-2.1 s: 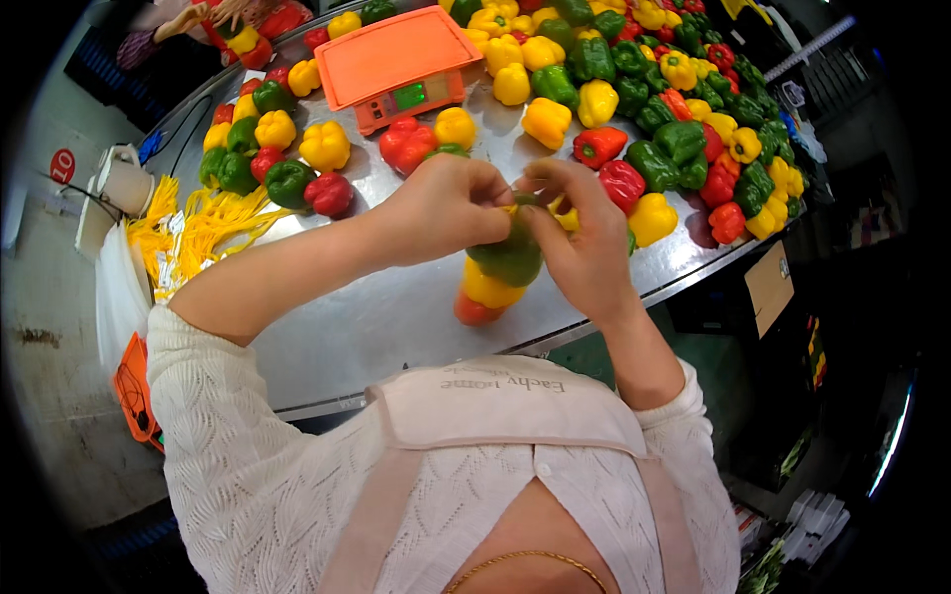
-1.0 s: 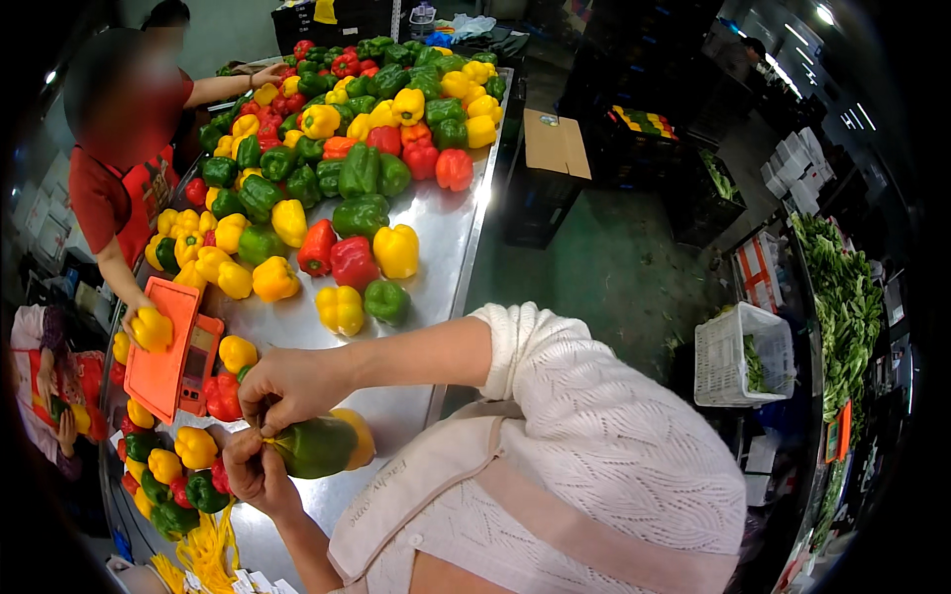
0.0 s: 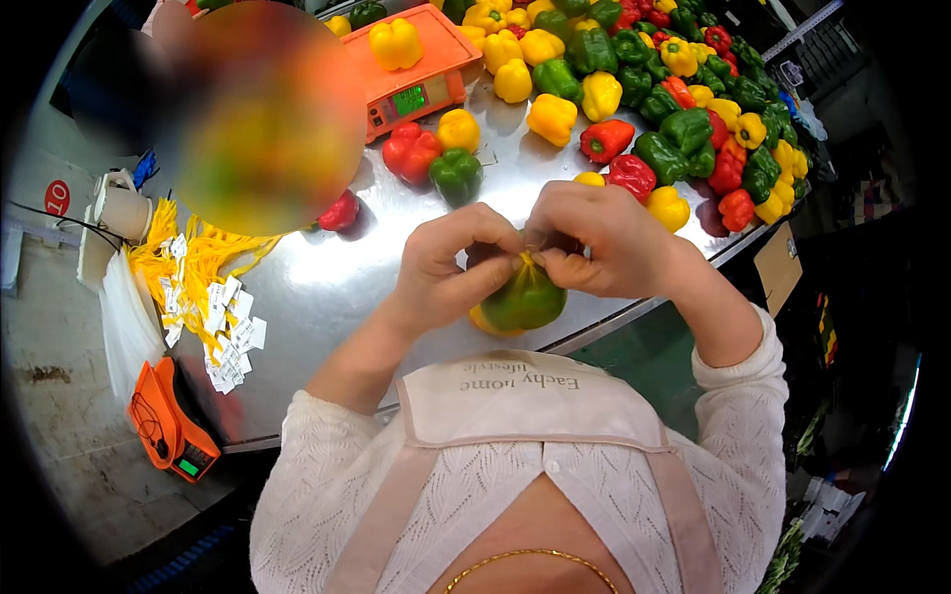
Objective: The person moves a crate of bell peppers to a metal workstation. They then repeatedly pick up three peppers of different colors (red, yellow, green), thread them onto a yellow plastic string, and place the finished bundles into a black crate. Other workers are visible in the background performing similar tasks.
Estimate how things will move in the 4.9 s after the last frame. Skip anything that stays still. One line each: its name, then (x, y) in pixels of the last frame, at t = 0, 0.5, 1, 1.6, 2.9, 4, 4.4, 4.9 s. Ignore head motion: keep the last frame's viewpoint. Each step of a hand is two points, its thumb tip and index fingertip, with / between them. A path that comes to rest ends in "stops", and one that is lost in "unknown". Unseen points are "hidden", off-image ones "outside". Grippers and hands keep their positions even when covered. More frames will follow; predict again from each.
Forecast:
netted three-pepper bundle: (516, 300) (515, 292) (512, 271) (536, 297) (516, 286) (383, 537) (396, 497) (391, 508)
left hand: (506, 263)/(512, 251) (520, 252)/(524, 242) (528, 226)/(529, 221) (517, 325)/(524, 265) (541, 312)/(539, 250) (397, 523)/(365, 523) (408, 498)/(397, 487) (331, 522)/(318, 520)
right hand: (546, 254)/(539, 238) (546, 227)/(550, 222) (646, 169)/(635, 133) (624, 286)/(626, 277) (613, 282)/(621, 234) (429, 433)/(409, 433) (416, 450)/(399, 446) (233, 229)/(226, 183)

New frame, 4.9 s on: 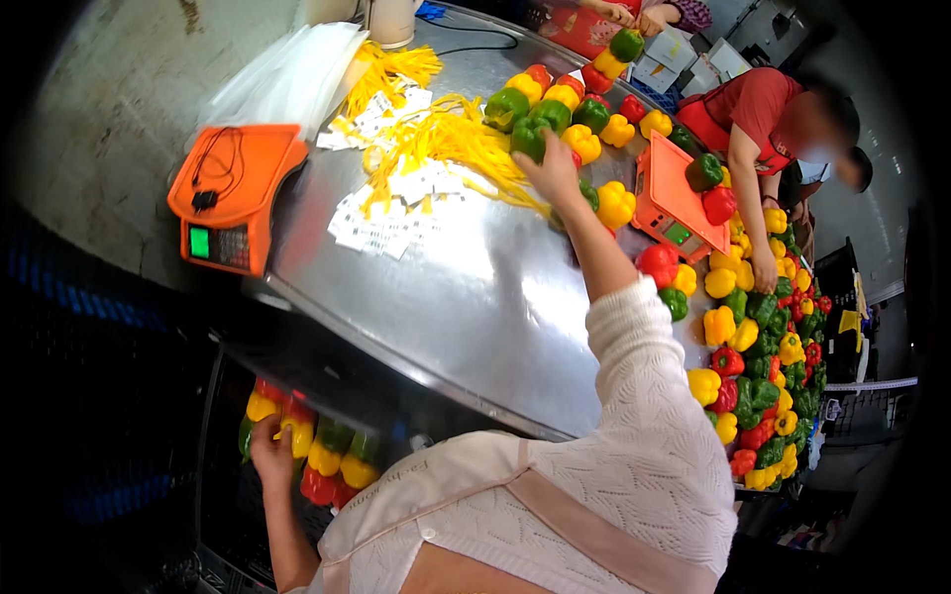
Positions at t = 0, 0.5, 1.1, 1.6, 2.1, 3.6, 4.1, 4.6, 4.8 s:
netted three-pepper bundle: (523, 91) (523, 91) (523, 91) (519, 84) (512, 78) (261, 509) (248, 496) (241, 501) (241, 501)
netted three-pepper bundle: (562, 98) (562, 98) (562, 98) (562, 98) (562, 98) (504, 184) (355, 449) (264, 516) (273, 516)
left hand: (287, 431)/(276, 417) (312, 369)/(309, 357) (344, 371)/(343, 356) (346, 377)/(345, 365) (341, 316)/(346, 311) (281, 510)/(248, 504) (258, 488)/(238, 475) (255, 514)/(247, 482) (283, 516)/(248, 493)
right hand: (516, 159)/(546, 127) (530, 139)/(549, 111) (519, 148)/(536, 117) (478, 102)/(503, 84) (512, 66)/(520, 57) (577, 191)/(476, 196) (412, 445)/(385, 442) (303, 536)/(274, 500) (328, 515)/(308, 491)

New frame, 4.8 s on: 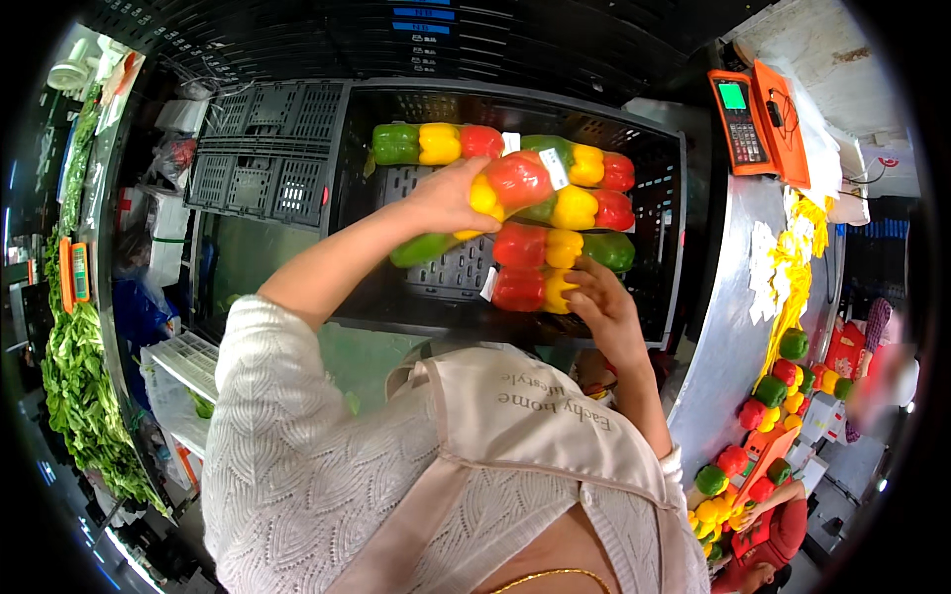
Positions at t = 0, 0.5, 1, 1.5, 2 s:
netted three-pepper bundle: (478, 205) (432, 185) (435, 187) (434, 179) (434, 179)
left hand: (491, 220)/(490, 162) (444, 204)/(460, 167) (467, 209)/(477, 176) (428, 213)/(418, 208) (621, 293)/(624, 286)
right hand: (571, 299)/(577, 262) (624, 360)/(635, 338) (610, 341)/(618, 317) (597, 374)/(601, 359) (547, 451)/(549, 445)

